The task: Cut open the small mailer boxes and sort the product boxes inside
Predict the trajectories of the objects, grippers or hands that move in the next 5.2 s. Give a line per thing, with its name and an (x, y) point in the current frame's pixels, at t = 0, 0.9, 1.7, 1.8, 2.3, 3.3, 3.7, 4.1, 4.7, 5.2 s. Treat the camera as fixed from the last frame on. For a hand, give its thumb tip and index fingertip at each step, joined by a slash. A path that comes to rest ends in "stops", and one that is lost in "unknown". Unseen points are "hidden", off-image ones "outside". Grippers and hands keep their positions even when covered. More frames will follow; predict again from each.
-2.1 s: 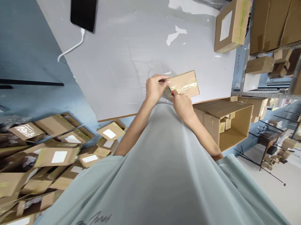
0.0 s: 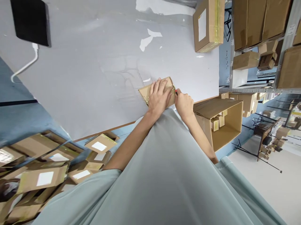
small cardboard mailer box: (158, 92) (159, 94) (159, 95) (159, 95) (160, 97) (143, 104) (155, 95) stops
red and black utility knife: (177, 92) (180, 100) (178, 97) (178, 98) (179, 101) (168, 97) (179, 93) (163, 95) (149, 99) (153, 95)
left hand: (173, 93)/(174, 88) (175, 94)/(174, 90) (174, 95)/(174, 91) (174, 95)/(174, 92) (175, 97)/(175, 90) (121, 109)/(120, 104) (132, 98)/(133, 93) (142, 102)/(131, 90) (145, 104)/(138, 90) (145, 105)/(139, 91)
right hand: (178, 96)/(178, 93) (181, 103)/(180, 101) (180, 99)/(177, 99) (181, 99)/(177, 100) (181, 102)/(179, 102) (161, 90)/(163, 95) (175, 88)/(174, 90) (162, 97)/(162, 95) (145, 101)/(149, 98) (140, 100)/(144, 98)

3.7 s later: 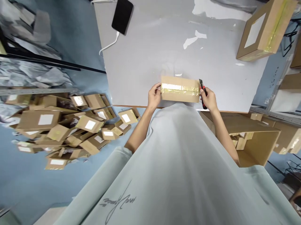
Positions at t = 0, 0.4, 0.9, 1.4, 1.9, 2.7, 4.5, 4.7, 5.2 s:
small cardboard mailer box: (180, 89) (180, 89) (179, 89) (178, 90) (180, 90) (180, 91) (184, 95) stops
red and black utility knife: (203, 94) (187, 91) (173, 90) (178, 88) (190, 91) (211, 95) (201, 96) (201, 98) (178, 102)
left hand: (160, 85)/(163, 82) (167, 91)/(163, 79) (168, 94)/(168, 81) (169, 95)/(168, 82) (168, 94)/(167, 81) (172, 88)/(165, 80) unknown
right hand: (200, 87)/(199, 90) (186, 92)/(186, 91) (170, 91)/(174, 90) (166, 89)/(170, 88) (173, 92)/(177, 91) (204, 94)/(203, 95) (199, 94)/(197, 96) (197, 98)/(197, 99) (174, 102)/(176, 100)

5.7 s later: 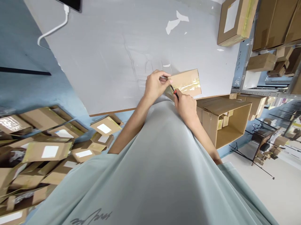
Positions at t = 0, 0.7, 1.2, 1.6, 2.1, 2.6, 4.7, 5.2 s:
small cardboard mailer box: (184, 85) (184, 85) (184, 83) (181, 82) (182, 82) (182, 82) (175, 78) (181, 75)
red and black utility knife: (175, 93) (178, 103) (205, 88) (200, 83) (198, 83) (199, 85) (207, 82) (207, 82)
left hand: (172, 81)/(170, 77) (169, 80)/(170, 77) (199, 86)/(197, 80) (195, 87)/(194, 80) (196, 86)/(195, 81) (196, 87)/(194, 82) (154, 77)/(148, 75) (164, 74)/(158, 70)
right hand: (174, 95)/(175, 92) (181, 106)/(179, 105) (205, 89)/(202, 84) (201, 84)/(198, 81) (200, 84)/(198, 82) (201, 86)/(198, 88) (197, 77)/(193, 78) (196, 73)/(195, 68)

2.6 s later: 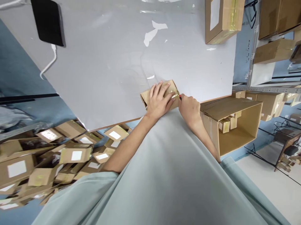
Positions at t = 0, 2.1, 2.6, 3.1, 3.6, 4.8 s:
small cardboard mailer box: (160, 96) (157, 89) (162, 86) (162, 85) (162, 87) (157, 91)
red and black utility knife: (180, 97) (196, 88) stops
left hand: (176, 99)/(175, 93) (136, 92)/(132, 90) (140, 90)/(136, 85) (150, 109)/(147, 97) (154, 106)/(155, 97) (159, 92)/(163, 84)
right hand: (182, 98)/(181, 99) (179, 86)/(178, 86) (176, 84)/(177, 77) (163, 77)/(167, 61) (178, 79)/(176, 68) (176, 95)/(169, 91)

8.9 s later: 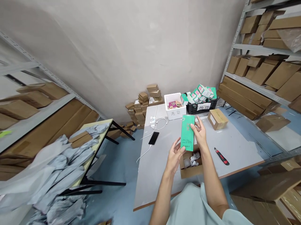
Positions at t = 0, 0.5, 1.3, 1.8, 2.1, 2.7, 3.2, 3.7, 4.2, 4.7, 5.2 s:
green and pink product box: (188, 133) (206, 125) (216, 117) (219, 118) (218, 119) (215, 127) (213, 123) (210, 114) (197, 96) (188, 91) (190, 92)
left hand: (185, 147)/(181, 138) (190, 140)/(192, 137) (201, 135)/(199, 132) (207, 134)/(200, 131) (202, 135)/(202, 133) (195, 136)/(200, 135) (197, 140)/(199, 141) (203, 130)/(203, 134) (194, 109)/(191, 110) (187, 96)/(184, 97) (188, 102)/(187, 101)
right hand: (191, 124)/(196, 115) (207, 118)/(203, 113) (213, 114)/(209, 108) (213, 115)/(209, 110) (214, 114)/(210, 109) (213, 138)/(211, 131) (211, 133)/(210, 127) (207, 124)/(204, 128) (198, 108)/(195, 109) (188, 97)/(188, 96) (191, 101)/(191, 101)

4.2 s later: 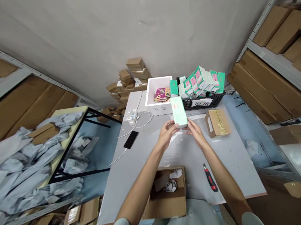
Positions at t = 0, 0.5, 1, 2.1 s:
small cardboard mailer box: (167, 191) (167, 191) (167, 191) (154, 204)
green and pink product box: (179, 112) (175, 85) (180, 85) (154, 111)
left hand: (178, 123)/(174, 121) (175, 91)/(171, 90) (178, 98)/(177, 96) (127, 217)/(139, 209)
right hand: (186, 122)/(184, 118) (178, 92)/(178, 89) (183, 98)/(185, 96) (171, 200)/(172, 190)

